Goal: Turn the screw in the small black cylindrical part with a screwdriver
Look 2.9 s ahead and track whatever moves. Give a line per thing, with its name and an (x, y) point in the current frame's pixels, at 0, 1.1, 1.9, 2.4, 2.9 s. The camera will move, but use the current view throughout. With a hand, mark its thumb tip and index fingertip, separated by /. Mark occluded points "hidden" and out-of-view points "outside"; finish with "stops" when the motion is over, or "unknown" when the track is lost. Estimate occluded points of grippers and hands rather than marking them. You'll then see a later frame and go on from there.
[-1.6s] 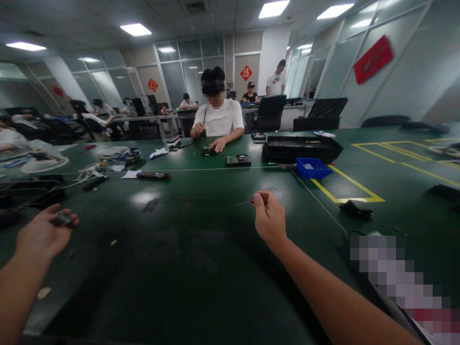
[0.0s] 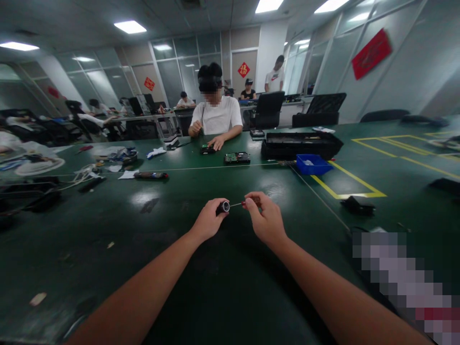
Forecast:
small red-handled screwdriver: (244, 203) (243, 205) (245, 201) (254, 202) (254, 196)
right hand: (247, 199)/(244, 199) (245, 201)/(242, 203) (251, 193)/(248, 196) (263, 189)/(258, 195) (263, 188)/(259, 192)

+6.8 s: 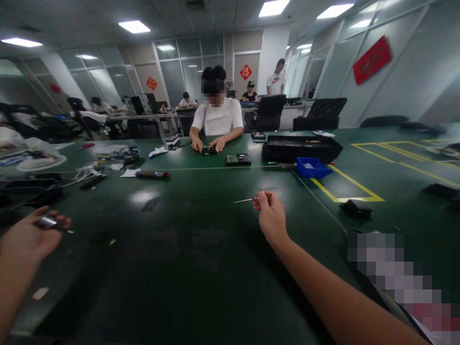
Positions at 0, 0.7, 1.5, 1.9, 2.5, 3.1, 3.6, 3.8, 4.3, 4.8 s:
small red-handled screwdriver: (252, 199) (253, 199) (247, 205) (245, 202) (246, 205) (243, 206) (248, 204) (250, 204) (248, 203) (243, 205)
small black cylindrical part: (49, 223) (180, 200) (221, 211) (221, 208) (226, 211) (223, 208) (224, 208) (225, 211) (226, 211) (222, 208)
left hand: (53, 217)/(51, 212) (184, 197)/(189, 186) (224, 214)/(230, 205) (227, 213)/(230, 203) (230, 217)/(233, 204) (228, 213)/(229, 201) (229, 213)/(234, 202) (229, 216)/(234, 204) (232, 216)/(235, 204) (228, 213)/(230, 201)
right hand: (260, 192)/(256, 196) (261, 191)/(257, 195) (252, 194)/(249, 200) (250, 195)/(248, 198) (248, 199)/(247, 202) (250, 198)/(245, 201) (258, 194)/(253, 200) (260, 194)/(256, 199) (254, 193)/(250, 199) (249, 197)/(245, 205)

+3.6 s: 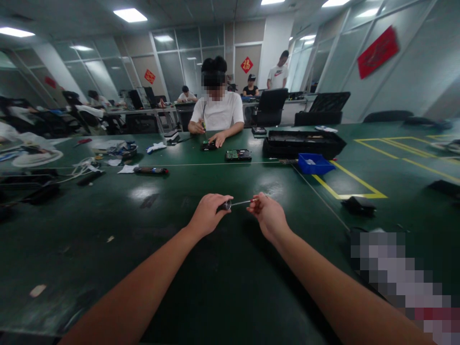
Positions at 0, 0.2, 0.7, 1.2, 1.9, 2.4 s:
small red-handled screwdriver: (249, 201) (251, 201) (249, 200) (244, 202) (253, 201) (256, 193)
right hand: (258, 191)/(253, 197) (261, 191)/(256, 196) (255, 190)/(251, 196) (250, 194)/(245, 202) (265, 189)/(259, 194) (268, 186)/(262, 190)

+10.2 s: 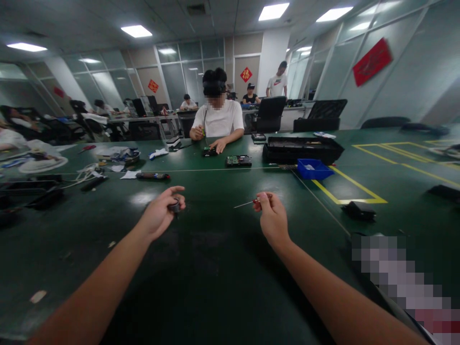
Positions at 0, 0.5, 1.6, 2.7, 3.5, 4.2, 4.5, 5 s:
small red-handled screwdriver: (252, 202) (256, 197) (243, 205) (244, 202) (248, 204) (247, 204) stops
small black cylindrical part: (174, 207) (230, 215) (224, 208) (222, 206) (227, 210) (225, 209) stops
left hand: (178, 202)/(182, 189) (228, 221)/(236, 204) (228, 212)/(230, 202) (227, 210)/(229, 199) (232, 215)/(234, 203) (230, 213)/(232, 201) stops
right hand: (262, 192)/(256, 197) (264, 191)/(261, 193) (245, 201)/(248, 207) (255, 195)/(249, 198) (256, 194)/(252, 199) (253, 194)/(250, 200) (248, 198)/(248, 203) (251, 199)/(245, 202)

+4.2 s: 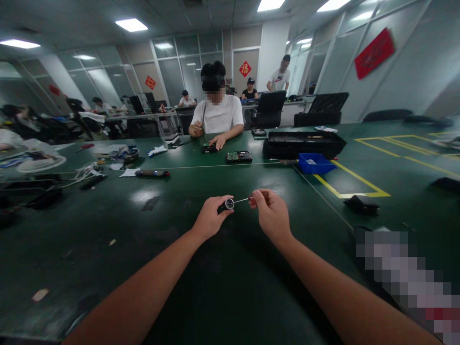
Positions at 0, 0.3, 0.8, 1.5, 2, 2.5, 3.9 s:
small red-handled screwdriver: (249, 199) (247, 199) (246, 202) (256, 201) (250, 198) (247, 202) (262, 192)
small black cylindrical part: (226, 205) (225, 204) (225, 205) (228, 208) (227, 205) (227, 207) (237, 214)
left hand: (231, 209)/(233, 198) (230, 208)/(232, 196) (231, 209)/(233, 197) (231, 212)/(236, 202) (232, 211)/(235, 199) (231, 211)/(234, 199) (244, 215)/(249, 215)
right hand: (255, 190)/(252, 196) (250, 193)/(250, 199) (253, 194)/(247, 198) (263, 187)/(259, 195) (256, 188)/(252, 195) (252, 193)/(248, 199) (273, 185)/(266, 189)

